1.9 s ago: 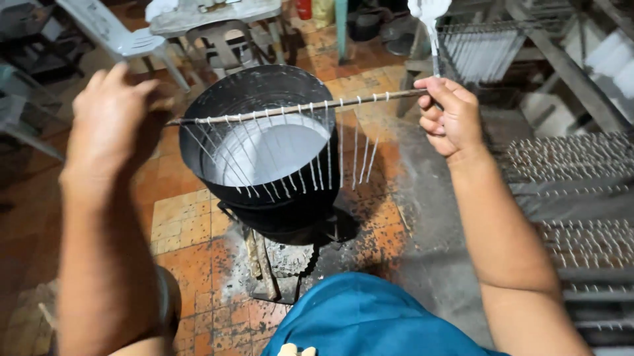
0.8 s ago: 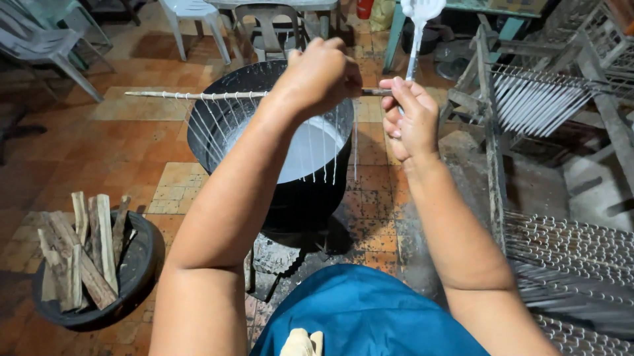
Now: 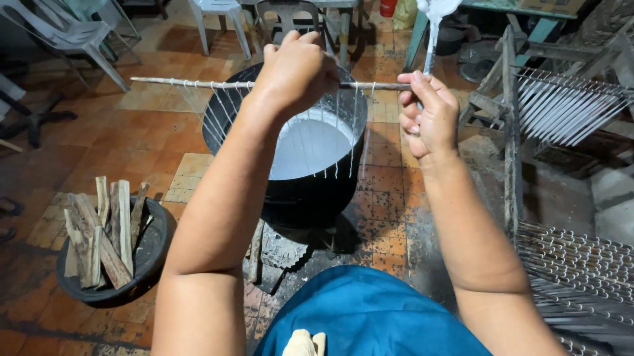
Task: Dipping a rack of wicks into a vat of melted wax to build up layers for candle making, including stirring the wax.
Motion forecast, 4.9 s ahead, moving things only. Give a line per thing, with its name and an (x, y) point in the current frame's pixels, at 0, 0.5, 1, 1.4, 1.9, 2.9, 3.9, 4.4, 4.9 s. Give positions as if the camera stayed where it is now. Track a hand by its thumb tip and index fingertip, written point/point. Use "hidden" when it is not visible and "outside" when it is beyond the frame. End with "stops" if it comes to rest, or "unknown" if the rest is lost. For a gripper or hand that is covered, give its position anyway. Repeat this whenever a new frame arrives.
wooden rod with hanging candle wicks: (272, 85) (276, 88) (286, 84) (319, 70) (354, 73) (299, 24) (261, 37) (272, 38) (268, 47)
wax-coated long-handled spoon: (433, 38) (435, 37) (442, 24) (466, 1) outside outside (326, 87) (338, 118) (284, 98)
left hand: (333, 85)/(339, 84) (327, 88)/(332, 86) (284, 56)/(286, 50) (183, 65)/(183, 62) (236, 100)/(242, 99) (225, 51)/(228, 50) (222, 60)/(218, 56) (256, 76)/(250, 75) (258, 82)/(253, 81)
right hand: (416, 75)/(403, 79) (422, 74)/(409, 79) (436, 57)/(424, 62) (480, 27)/(467, 34) (507, 17)/(497, 27) outside (343, 80)/(338, 86) (337, 106)/(341, 110) (300, 94)/(292, 98)

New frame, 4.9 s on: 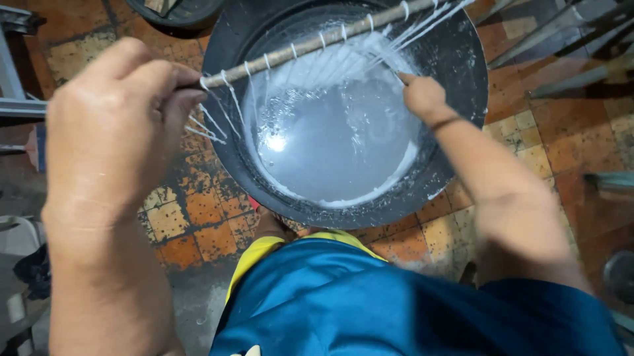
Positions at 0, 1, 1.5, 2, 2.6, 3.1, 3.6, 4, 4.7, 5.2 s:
wooden rod with hanging candle wicks: (319, 43) (294, 36) (296, 38) (289, 39) (299, 35) (280, 1) outside outside (339, 119) (332, 114)
wax-coated long-handled spoon: (388, 66) (377, 86) (357, 170) (337, 103) (322, 178) (282, 109) (377, 126) (414, 152) (411, 157) (399, 133)
left hand: (199, 87)/(188, 80) (179, 83)/(170, 76) (174, 91)/(165, 86) (171, 91)/(156, 82) (157, 69)/(146, 55) (146, 21)/(135, 6) outside outside (299, 123)/(299, 121) (306, 121)/(305, 120)
right hand: (405, 87)/(397, 77) (390, 98)/(383, 93) (375, 166)/(369, 168) (356, 119)/(350, 110) (343, 176)/(336, 176) (300, 129)/(295, 123) (384, 165)/(386, 152) (409, 199)/(416, 189) (403, 204)/(410, 202) (398, 181)/(408, 179)

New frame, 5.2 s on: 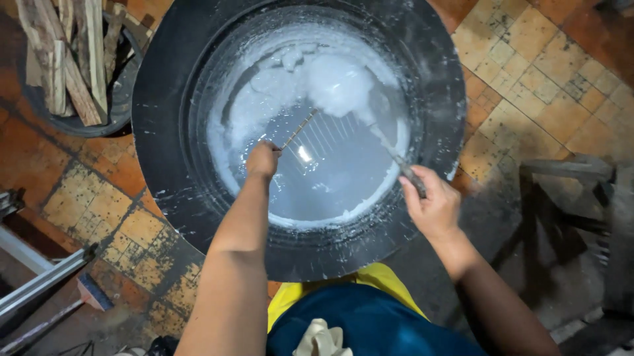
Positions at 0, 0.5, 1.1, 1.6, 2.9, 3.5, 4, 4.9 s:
wooden rod with hanging candle wicks: (299, 129) (309, 106) (308, 107) (310, 108) (323, 129) (321, 129) (315, 124) (301, 106)
wax-coated long-handled spoon: (372, 129) (397, 109) (400, 105) (405, 102) (435, 95) (436, 85) (440, 89) (444, 79)
left hand: (279, 152)/(278, 151) (275, 150)/(274, 149) (276, 152)/(274, 151) (276, 151)/(274, 150) (260, 184)/(258, 180) (281, 171)/(279, 169) (281, 166)/(279, 167) (263, 152)/(263, 152)
right hand: (401, 179)/(410, 171) (409, 172)/(416, 163) (409, 168)/(417, 159) (407, 167)/(416, 158) (423, 176)/(430, 162) (417, 171)/(426, 156) (418, 167)/(428, 153) (422, 168)/(431, 154)

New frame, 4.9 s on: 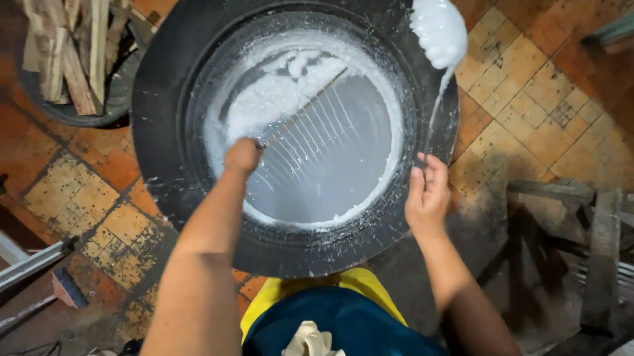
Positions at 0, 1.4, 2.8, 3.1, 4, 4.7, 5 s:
wooden rod with hanging candle wicks: (302, 109) (321, 136) (313, 120) (310, 110) (208, 70) (239, 115) (218, 133)
wax-coated long-handled spoon: (443, 87) (438, 96) (442, 93) (433, 90) (368, 130) (359, 115) (322, 75)
left hand: (261, 151)/(261, 152) (273, 171)/(271, 169) (274, 160)/(273, 160) (254, 149)/(253, 149) (142, 153)/(139, 147) (203, 220)/(198, 217) (192, 226)/(189, 226)
right hand: (417, 172)/(427, 159) (416, 174)/(424, 160) (417, 169)/(425, 158) (413, 171)/(423, 159) (398, 168)/(394, 148) (374, 108)/(376, 108) (349, 86)/(341, 80)

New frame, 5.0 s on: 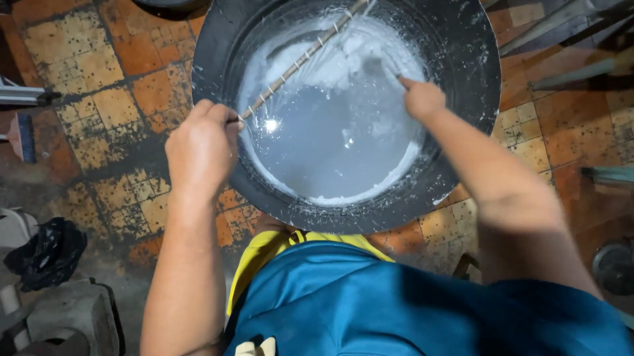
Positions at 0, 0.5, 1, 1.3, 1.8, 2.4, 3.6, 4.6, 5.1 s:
wooden rod with hanging candle wicks: (305, 57) (296, 65) (294, 68) (290, 67) (300, 70) (285, 65) (326, 33) (352, 125) (349, 117)
wax-coated long-handled spoon: (390, 69) (393, 164) (347, 97) (380, 104) (351, 167) (350, 102) (294, 137) (368, 192) (369, 180)
left hand: (237, 124)/(233, 122) (241, 123)/(237, 120) (238, 125)/(233, 124) (235, 121)/(230, 118) (239, 125)/(236, 123) (232, 109)/(225, 107) (247, 53)/(233, 46) (297, 129)/(296, 128) (297, 128)/(296, 127)
right hand: (408, 91)/(403, 82) (410, 153)/(409, 154) (368, 115)/(366, 111) (409, 114)/(404, 111) (374, 168)/(370, 167) (375, 122)/(370, 112) (310, 157)/(307, 149) (390, 243)/(381, 227) (390, 236)/(384, 220)

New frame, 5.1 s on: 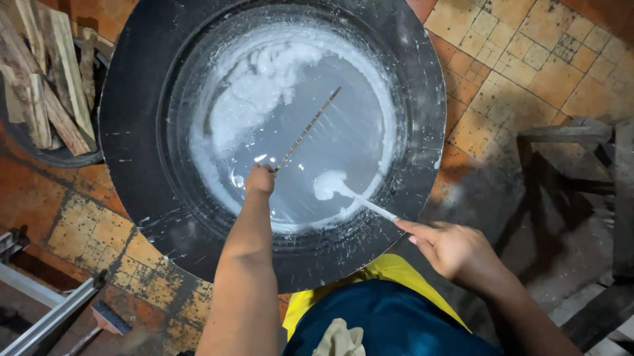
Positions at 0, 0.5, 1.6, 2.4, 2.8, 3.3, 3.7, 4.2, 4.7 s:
wooden rod with hanging candle wicks: (308, 128) (306, 127) (206, 54) (27, 209) (52, 131) (44, 155) (53, 167) (76, 178) (44, 160)
wax-coated long-handled spoon: (357, 198) (358, 190) (464, 54) outside outside outside hidden hidden hidden
left hand: (274, 175)/(273, 173) (272, 170)/(273, 174) (100, 145)/(97, 143) outside (62, 219)/(12, 206) (344, 82)/(332, 66) (283, 89)/(250, 68) (313, 94)/(296, 87) (268, 212)/(243, 229)
right hand: (414, 239)/(399, 224) (419, 235)/(400, 214) (467, 154)/(483, 96) outside/(456, 65) outside/(481, 45) outside/(486, 40) outside/(512, 29) outside/(513, 51) outside/(519, 56)

